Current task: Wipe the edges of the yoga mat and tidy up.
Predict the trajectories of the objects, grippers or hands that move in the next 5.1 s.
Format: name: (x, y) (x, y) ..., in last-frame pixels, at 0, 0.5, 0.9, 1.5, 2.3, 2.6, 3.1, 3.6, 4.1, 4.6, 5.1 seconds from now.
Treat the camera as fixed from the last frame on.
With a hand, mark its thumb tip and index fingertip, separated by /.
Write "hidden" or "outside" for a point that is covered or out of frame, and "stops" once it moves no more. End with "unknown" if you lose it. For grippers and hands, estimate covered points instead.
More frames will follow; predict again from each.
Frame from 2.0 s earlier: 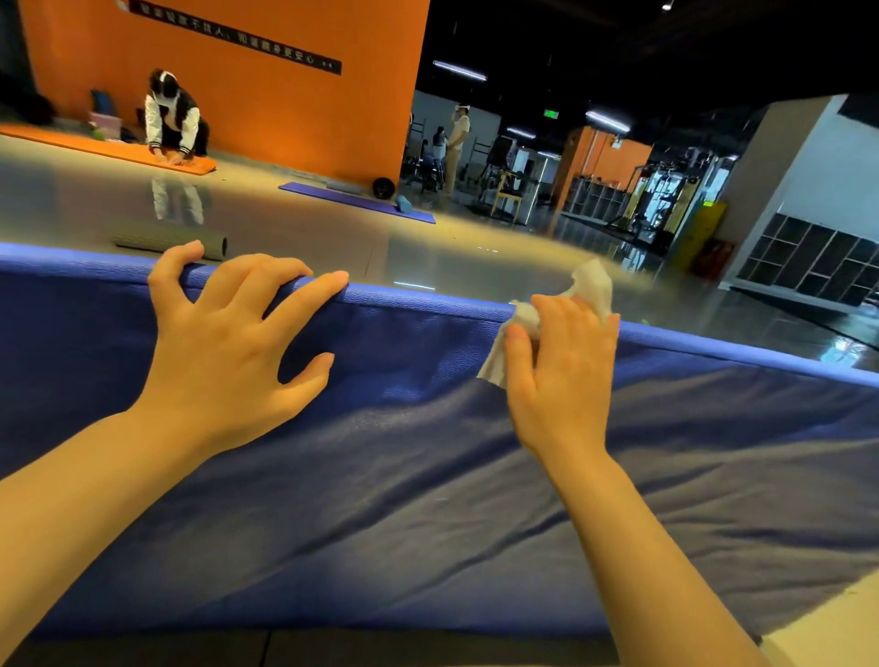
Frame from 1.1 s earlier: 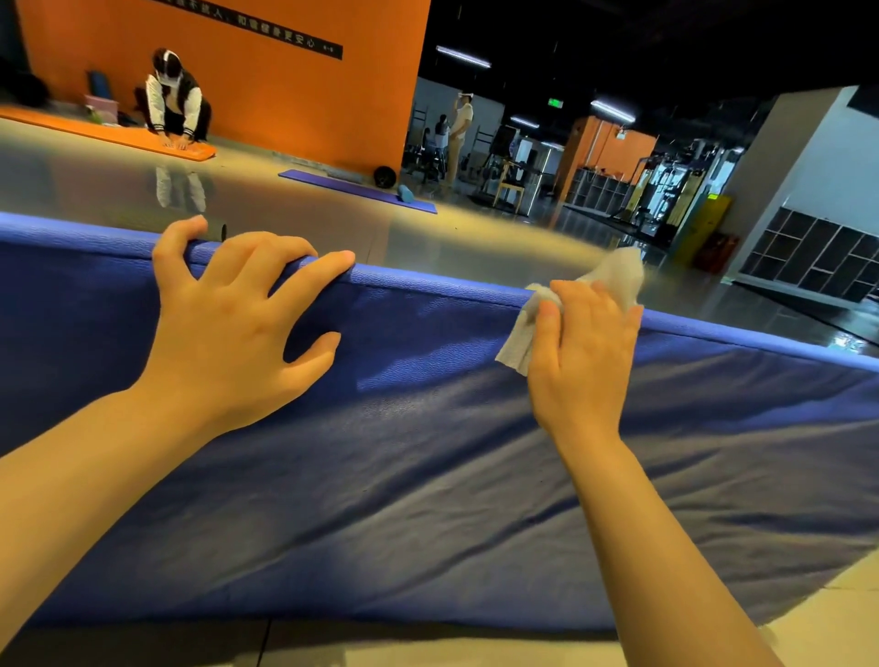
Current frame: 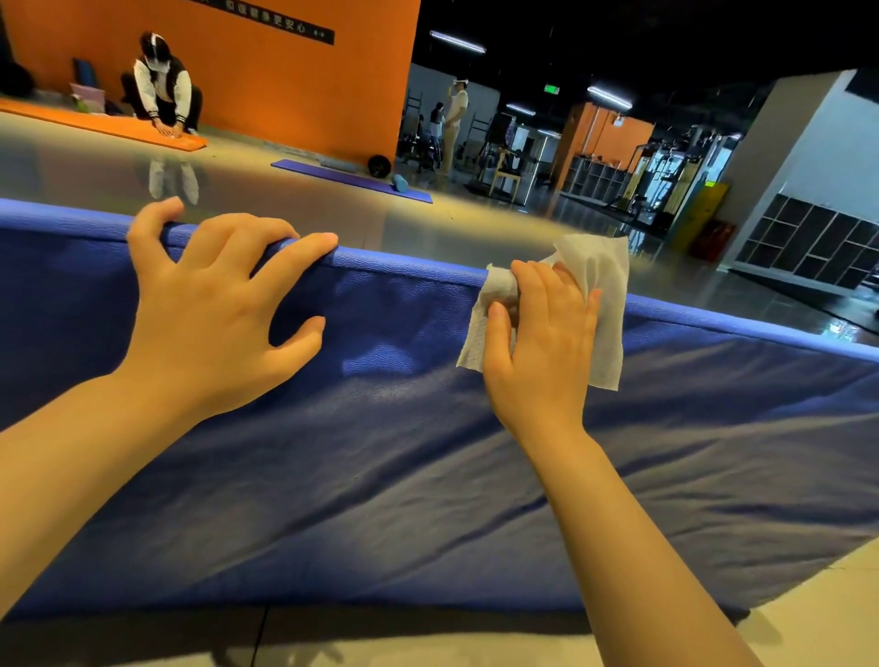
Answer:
blue padded yoga mat: (433, 440) (441, 434) (447, 435) (427, 444) (408, 453) (416, 461) (465, 456) (469, 447) (455, 446) (443, 450) (428, 462)
white wet wipe: (563, 289) (514, 280) (619, 297) (473, 265) (572, 318) (646, 335) (666, 309) (650, 302) (568, 287) (611, 294) (565, 314)
left hand: (316, 307)/(316, 233) (319, 301)/(316, 231) (316, 306)/(314, 229) (308, 318)/(311, 231) (189, 294)/(188, 223) (273, 312)/(270, 264) (390, 385)/(403, 284) (306, 363)/(277, 237) (291, 366)/(265, 249) (255, 375)/(260, 259) (234, 392)/(240, 270)
right hand: (500, 308)/(513, 268) (450, 309)/(452, 254) (593, 286)/(588, 292) (407, 299)/(413, 248) (528, 261)/(531, 310) (596, 272)/(590, 324) (604, 286)/(578, 325) (569, 305)/(577, 296) (499, 275)/(464, 260) (572, 300)/(557, 289) (416, 307)/(432, 298)

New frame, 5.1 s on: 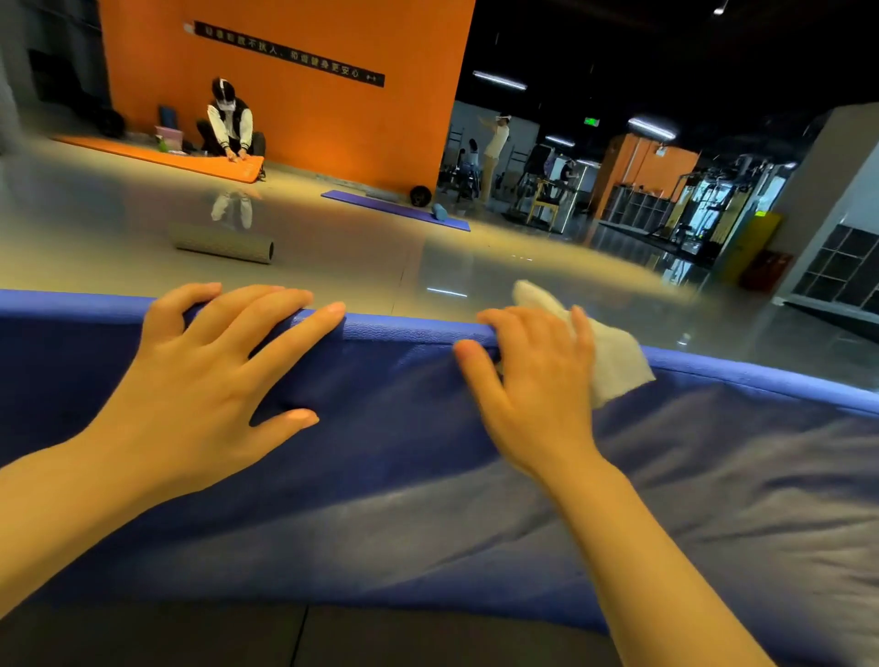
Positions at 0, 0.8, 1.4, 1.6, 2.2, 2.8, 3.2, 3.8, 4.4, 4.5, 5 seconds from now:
blue padded yoga mat: (474, 474) (445, 460) (379, 481) (410, 463) (471, 456) (375, 469) (306, 506) (404, 473) (498, 466) (506, 463) (495, 441)
white wet wipe: (602, 347) (619, 329) (391, 285) (457, 286) (390, 304) (502, 331) (310, 293) (444, 343) (659, 335) (656, 325) (573, 308)
left hand: (312, 402)/(323, 301) (249, 377)/(260, 274) (275, 358)/(270, 266) (271, 364)/(272, 268) (253, 382)/(252, 282) (141, 378)/(115, 264) (126, 371)/(81, 250) (148, 348)/(93, 256) (421, 359)/(386, 317) (420, 348)/(384, 308) (352, 361)/(359, 279)
right hand: (467, 336)/(479, 328) (567, 338)/(557, 321) (310, 316)/(286, 259) (394, 329)/(398, 288) (272, 288)/(276, 299) (424, 301)/(414, 310) (219, 322)/(232, 279) (448, 322)/(456, 322) (655, 341)/(636, 366) (615, 327)/(594, 352) (499, 302)/(504, 317)

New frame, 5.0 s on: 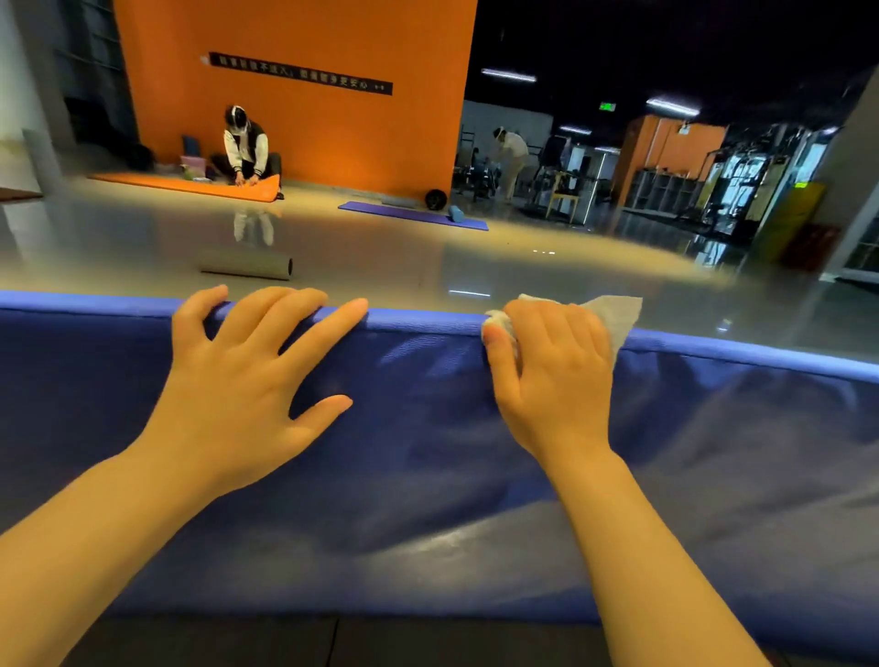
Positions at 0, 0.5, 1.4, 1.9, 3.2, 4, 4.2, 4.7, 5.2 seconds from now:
blue padded yoga mat: (508, 474) (454, 465) (424, 504) (460, 496) (439, 478) (292, 452) (239, 498) (253, 448) (36, 528)
white wet wipe: (591, 314) (413, 319) (439, 356) (570, 393) (319, 312) (40, 278) (216, 291) outside (64, 293)
left hand: (341, 391)/(345, 299) (196, 409)/(151, 291) (205, 390)/(178, 289) (211, 374)/(194, 281) (182, 355)/(149, 303) outside outside outside outside
right hand: (503, 314)/(513, 329) (303, 310)/(302, 332) (447, 324)/(465, 364) (587, 379)/(602, 368) (179, 269)/(175, 312) outside (197, 295)/(220, 283) outside outside

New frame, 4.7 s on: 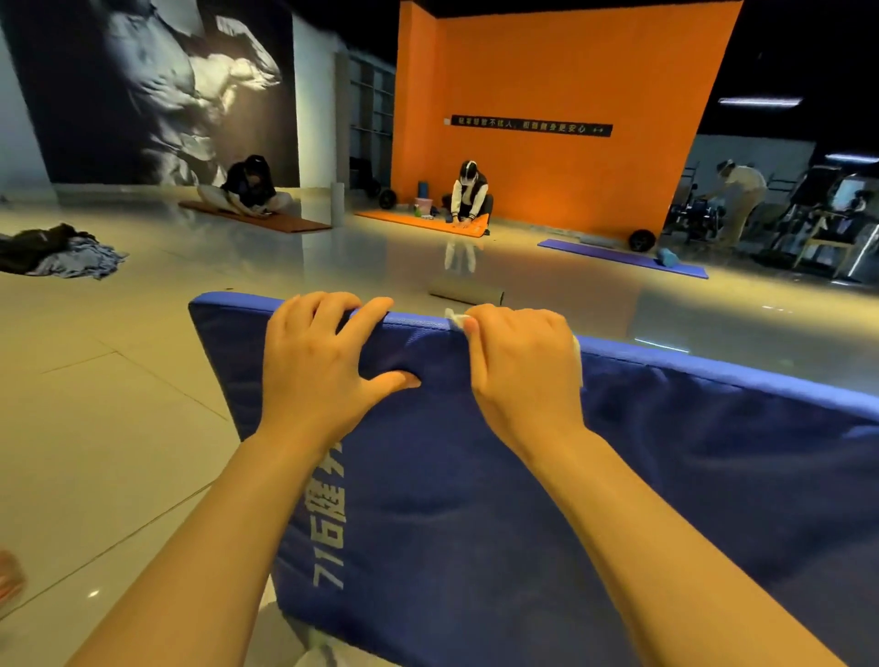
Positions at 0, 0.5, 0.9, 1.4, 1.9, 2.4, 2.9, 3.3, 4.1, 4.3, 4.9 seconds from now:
blue padded yoga mat: (673, 488) (472, 491) (497, 420) (463, 493) (533, 436) (451, 508) (548, 569) (647, 629) outside outside outside
white wet wipe: (459, 320) (538, 334) (412, 297) (456, 305) (335, 296) (466, 329) (641, 424) (831, 529) (781, 534) (632, 660) outside
left hand: (419, 367)/(376, 304) (291, 350)/(216, 286) (280, 353)/(169, 299) (288, 351)/(177, 304) (281, 346)/(179, 300) (292, 351)/(175, 284) (431, 368)/(443, 325) (414, 331)/(304, 313) (655, 272)/(641, 209) (664, 438)/(666, 349) (782, 575)/(758, 550)
right hand: (480, 309)/(484, 344) (450, 301)/(447, 325) (296, 295)/(300, 309) (430, 324)/(416, 292) (323, 356)/(307, 339) (494, 389)/(453, 376) (720, 518)/(636, 456) outside/(847, 556) (760, 562)/(786, 526) (639, 662)/(630, 658) outside

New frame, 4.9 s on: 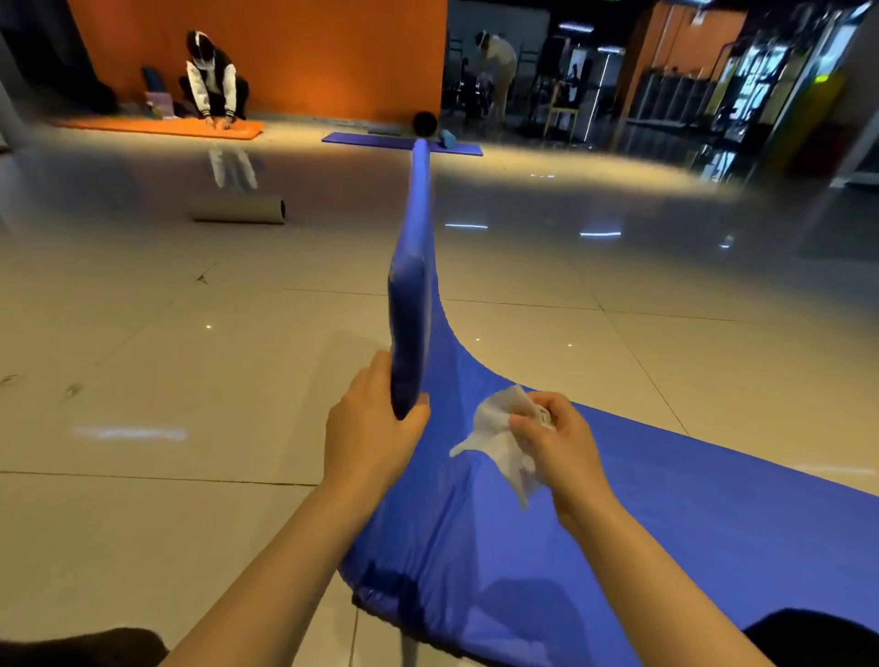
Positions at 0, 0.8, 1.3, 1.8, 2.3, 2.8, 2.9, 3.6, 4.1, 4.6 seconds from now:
blue padded yoga mat: (632, 523) (621, 588) outside (700, 584) (617, 560) (596, 594) (587, 604) (545, 663) outside (532, 653)
white wet wipe: (503, 433) (423, 397) (410, 434) (469, 458) (424, 470) (425, 441) (405, 518) (431, 434) (457, 439) (451, 481)
left hand: (423, 389)/(405, 378) (448, 565)/(405, 495) (435, 597)/(405, 536) (448, 562)/(412, 504) (441, 577)/(413, 518) (443, 598)/(415, 526) (427, 597)/(417, 553) outside/(377, 663) outside/(351, 655) outside/(370, 602)
right hand: (519, 420)/(513, 405) (439, 452)/(417, 434) (437, 499)/(392, 454) (505, 484)/(454, 405) (406, 491)/(416, 407) (421, 445)/(434, 377) (390, 545)/(416, 459) (437, 450)/(416, 395) (387, 489)/(402, 491) (420, 475)/(433, 459)

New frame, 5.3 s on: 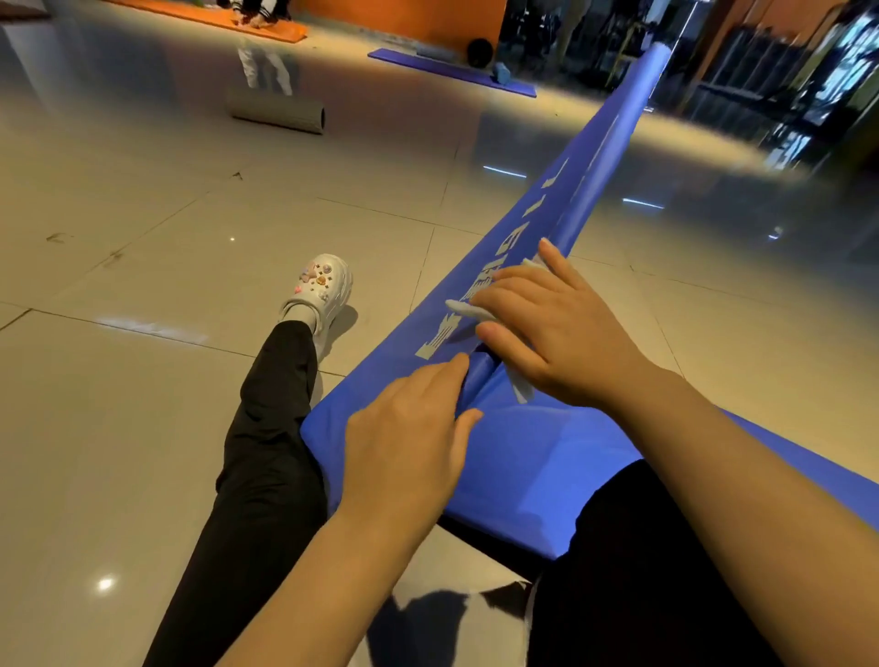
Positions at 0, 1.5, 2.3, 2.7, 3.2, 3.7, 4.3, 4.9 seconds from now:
blue padded yoga mat: (563, 454) (584, 487) (615, 425) (620, 411) (625, 434) (575, 416) (548, 426) (546, 437)
white wet wipe: (505, 323) (536, 304) (556, 285) (613, 225) (572, 301) (605, 247) (506, 287) (627, 198)
left hand: (472, 426)/(455, 369) (453, 413)/(453, 342) (436, 422)/(444, 390) (433, 426)/(439, 387) (440, 431)/(443, 398) (353, 395)/(369, 354) (459, 314)/(460, 280) (425, 368)/(418, 325)
right hand: (482, 315)/(482, 305) (534, 343)/(533, 318) (598, 267)/(558, 245) (645, 249)/(626, 177) (588, 249)/(580, 246) (639, 192)/(634, 220) (508, 235)/(533, 241) (516, 246)/(516, 227)

